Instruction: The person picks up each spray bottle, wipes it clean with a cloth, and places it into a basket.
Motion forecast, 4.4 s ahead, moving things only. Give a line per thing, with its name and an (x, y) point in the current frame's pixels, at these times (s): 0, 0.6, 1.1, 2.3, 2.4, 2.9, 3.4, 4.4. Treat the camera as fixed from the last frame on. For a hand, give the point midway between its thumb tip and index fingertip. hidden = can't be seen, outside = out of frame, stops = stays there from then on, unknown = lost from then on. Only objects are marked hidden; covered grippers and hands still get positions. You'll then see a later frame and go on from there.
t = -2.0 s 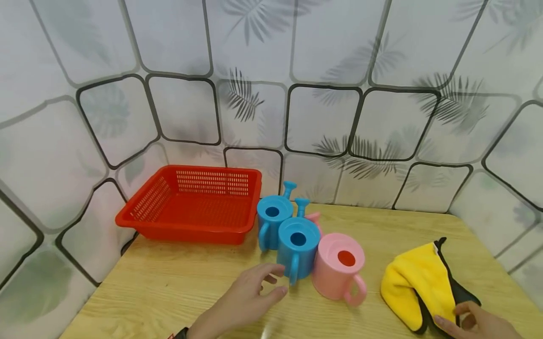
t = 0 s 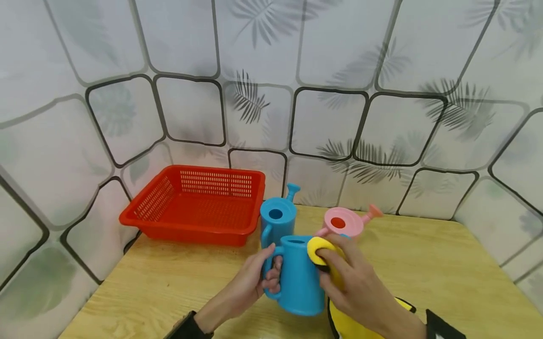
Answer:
yellow cloth with black trim: (350, 309) (338, 314) (339, 324) (371, 308) (373, 307) (335, 316) (336, 314) (329, 316)
left hand: (275, 255) (280, 255) (279, 255) (266, 252) (268, 254) (269, 260) (266, 258) (263, 258)
right hand: (316, 261) (308, 259) (295, 279) (292, 318) (293, 315) (307, 285) (318, 271) (306, 287)

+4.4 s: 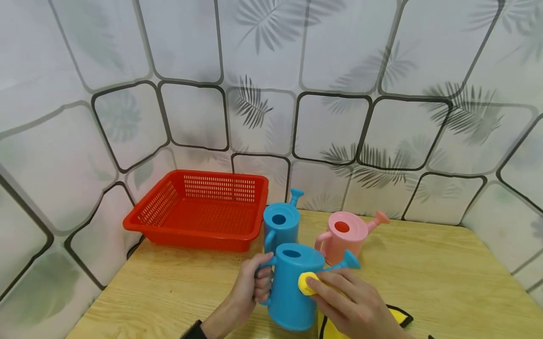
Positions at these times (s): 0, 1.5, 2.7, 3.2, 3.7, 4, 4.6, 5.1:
blue watering can: (294, 285) (287, 278) (292, 291) (291, 291) (291, 291) (291, 291) (290, 289) (283, 272)
yellow cloth with black trim: (334, 324) (370, 314) (347, 318) (335, 317) (332, 318) (331, 318) (329, 317) (378, 317)
left hand: (266, 264) (252, 259) (260, 269) (260, 270) (260, 270) (259, 271) (258, 269) (245, 257)
right hand: (310, 294) outside (315, 292) (322, 280) (320, 281) (319, 283) (314, 290) (306, 307)

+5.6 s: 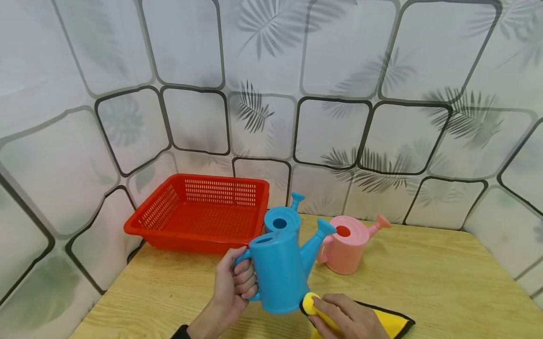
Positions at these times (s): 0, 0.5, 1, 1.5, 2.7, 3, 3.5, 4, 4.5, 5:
blue watering can: (280, 271) (283, 274) (290, 285) (292, 289) (292, 288) (292, 286) (290, 282) (286, 262) stops
yellow cloth with black trim: (380, 322) (383, 323) (331, 326) (338, 317) (345, 313) (340, 315) (336, 320) (335, 311) (332, 312) (326, 317)
left hand: (241, 260) (245, 261) (253, 269) (256, 271) (254, 270) stops
right hand: (309, 314) (313, 309) (319, 297) (332, 278) (344, 272) (335, 279) (322, 289) (334, 276) (327, 279) (311, 296)

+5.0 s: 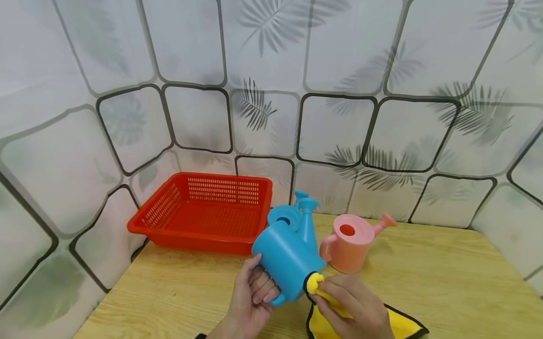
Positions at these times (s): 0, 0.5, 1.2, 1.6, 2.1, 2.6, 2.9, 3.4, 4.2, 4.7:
yellow cloth with black trim: (331, 318) (373, 312) (332, 320) (334, 318) (335, 317) (335, 318) (335, 318) (331, 319) (372, 313) (372, 314)
right hand: (315, 297) (296, 317) (316, 297) (330, 287) (334, 285) (331, 287) (331, 288) (324, 295) (298, 320) (299, 321)

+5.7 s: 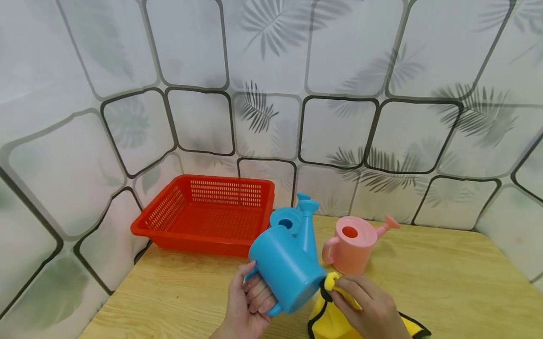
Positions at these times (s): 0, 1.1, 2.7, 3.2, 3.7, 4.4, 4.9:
blue watering can: (288, 267) (299, 206) (303, 225) (323, 265) (327, 273) (316, 272) (318, 276)
yellow cloth with black trim: (338, 319) (341, 287) (344, 295) (423, 258) (392, 290) (391, 268) (388, 265)
left hand: (250, 276) (264, 219) (284, 236) (295, 280) (305, 291) stops
right hand: (330, 294) (339, 231) (359, 239) (428, 184) (333, 252) (320, 290) (332, 291)

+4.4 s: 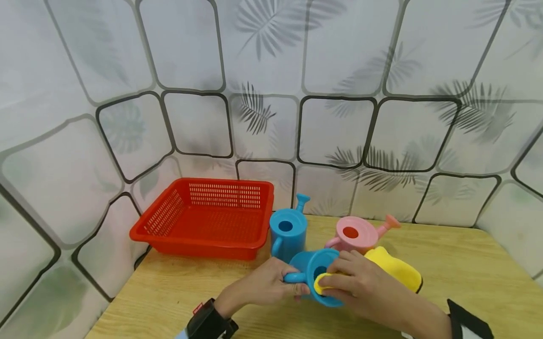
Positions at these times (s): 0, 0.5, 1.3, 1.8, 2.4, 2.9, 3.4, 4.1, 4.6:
yellow cloth with black trim: (392, 269) (389, 267) (387, 314) (392, 281) (391, 283) (389, 281) (385, 276) (388, 280) (393, 285)
left hand: (303, 294) (304, 295) (297, 298) (295, 294) (291, 289) (290, 289) stops
right hand: (321, 293) (334, 294) (337, 273) (331, 288) (322, 320) (328, 330) (339, 309) (334, 284) (331, 310)

